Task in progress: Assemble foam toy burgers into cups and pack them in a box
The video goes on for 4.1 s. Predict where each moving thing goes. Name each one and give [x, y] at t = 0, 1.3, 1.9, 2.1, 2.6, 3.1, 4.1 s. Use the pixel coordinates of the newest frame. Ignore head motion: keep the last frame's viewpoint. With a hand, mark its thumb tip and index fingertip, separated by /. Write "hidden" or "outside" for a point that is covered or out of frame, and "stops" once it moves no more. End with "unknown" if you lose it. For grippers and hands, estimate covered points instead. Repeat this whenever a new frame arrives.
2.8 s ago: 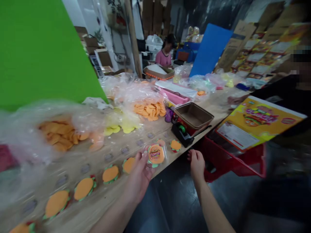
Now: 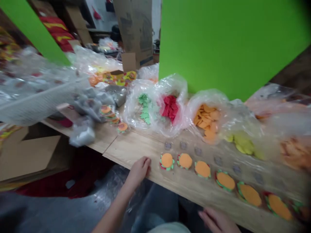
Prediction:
foam toy burger in clear cup: [167, 161] [185, 190] [196, 189] [198, 189] [198, 191] [202, 199] [207, 217]
left hand: [148, 158]/[148, 161] [182, 181]/[179, 185] [195, 178]/[193, 182] [203, 190]/[200, 180] [211, 211]/[202, 179] [212, 195]/[209, 186] [206, 207]/[202, 204]

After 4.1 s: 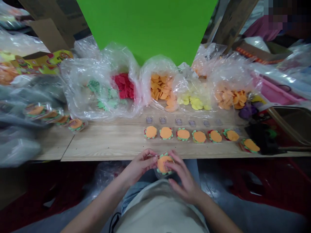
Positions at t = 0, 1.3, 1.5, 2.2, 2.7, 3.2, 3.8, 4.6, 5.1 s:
foam toy burger in clear cup: [165, 164] [168, 174] [170, 168] [177, 149] [169, 184] [167, 183] [168, 179] [170, 186] [174, 189]
left hand: [158, 159]/[157, 158] [172, 181]/[170, 165] [174, 172]/[171, 158] [177, 150]/[172, 141] [171, 169]/[171, 173] [167, 168]/[166, 172] [168, 179]/[166, 167] [169, 172]/[167, 175] [172, 176]/[171, 178]
right hand: [173, 175]/[169, 162] [167, 153]/[168, 162] [175, 150]/[174, 159] [190, 142]/[182, 147] [172, 163]/[171, 172] [176, 167]/[172, 175] [177, 165]/[174, 173] [177, 167]/[174, 177] [171, 166]/[174, 177]

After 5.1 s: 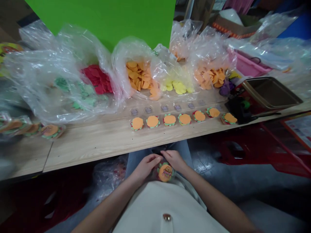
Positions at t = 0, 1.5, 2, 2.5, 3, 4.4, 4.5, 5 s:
foam toy burger in clear cup: [165, 172] [167, 173] [166, 169] [163, 171] [168, 181] [171, 182] [172, 179] [166, 150]
left hand: [161, 162]/[162, 163] [161, 164]/[159, 164] [162, 161]/[161, 160] [161, 162]/[161, 160] [169, 172]/[171, 171] [172, 170]/[172, 171] [172, 167]/[172, 168] [165, 159]/[162, 139]
right hand: [161, 153]/[166, 162] [162, 154]/[168, 163] [166, 151]/[171, 159] [162, 156]/[166, 164] [171, 174]/[176, 180] [173, 174]/[175, 179] [174, 171]/[178, 176] [173, 142]/[173, 147]

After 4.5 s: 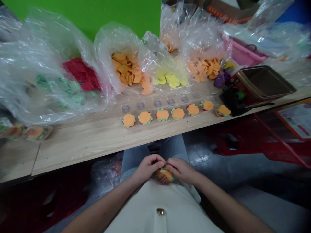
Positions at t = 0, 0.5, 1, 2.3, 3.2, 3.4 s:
foam toy burger in clear cup: [165, 175] [158, 146] [132, 144] [184, 120] [182, 119] [176, 116]
left hand: [165, 162]/[165, 164] [156, 156]/[153, 135] [110, 145]/[119, 137] [196, 123]/[186, 111] [195, 119]/[186, 111] [183, 115]/[177, 110]
right hand: [167, 167]/[172, 171] [166, 137]/[165, 143] [134, 133]/[137, 138] [257, 108]/[254, 109] [250, 113]/[247, 117] [221, 122]/[217, 120]

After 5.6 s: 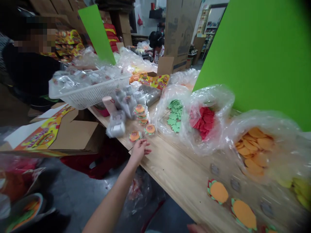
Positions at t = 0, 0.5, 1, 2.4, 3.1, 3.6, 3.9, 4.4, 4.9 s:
foam toy burger in clear cup: [219, 192] [219, 192] [207, 221] outside outside outside outside outside outside
left hand: [147, 144]/[146, 143] [217, 176]/[215, 180] [217, 209]/[211, 213] outside outside outside outside outside outside

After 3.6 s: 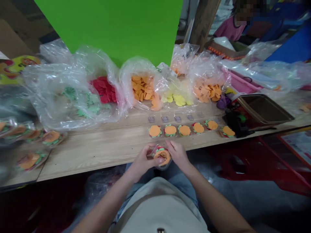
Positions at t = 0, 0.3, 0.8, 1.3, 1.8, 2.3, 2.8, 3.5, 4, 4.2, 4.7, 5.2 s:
foam toy burger in clear cup: [162, 157] [162, 141] [167, 145] [165, 171] [156, 192] [156, 195] [159, 173] [176, 145] [192, 136] [197, 139] [193, 135] [182, 130]
left hand: [164, 158]/[160, 148] [167, 142]/[159, 134] [165, 144]/[162, 137] [162, 169]/[161, 165] [160, 180]/[162, 180] [161, 182]/[163, 182] [156, 167]/[159, 160] [175, 143]/[171, 136] [205, 140]/[197, 125] [211, 143]/[203, 127] [210, 135]/[199, 125] [192, 130]/[188, 123]
right hand: [166, 140]/[168, 150] [175, 133]/[168, 137] [179, 135]/[174, 143] [164, 152]/[167, 161] [164, 185]/[166, 189] [164, 187]/[165, 191] [171, 166]/[170, 175] [188, 159]/[185, 159] [255, 123]/[254, 126] [251, 125]/[249, 127] [256, 133]/[252, 136] [201, 141]/[204, 126]

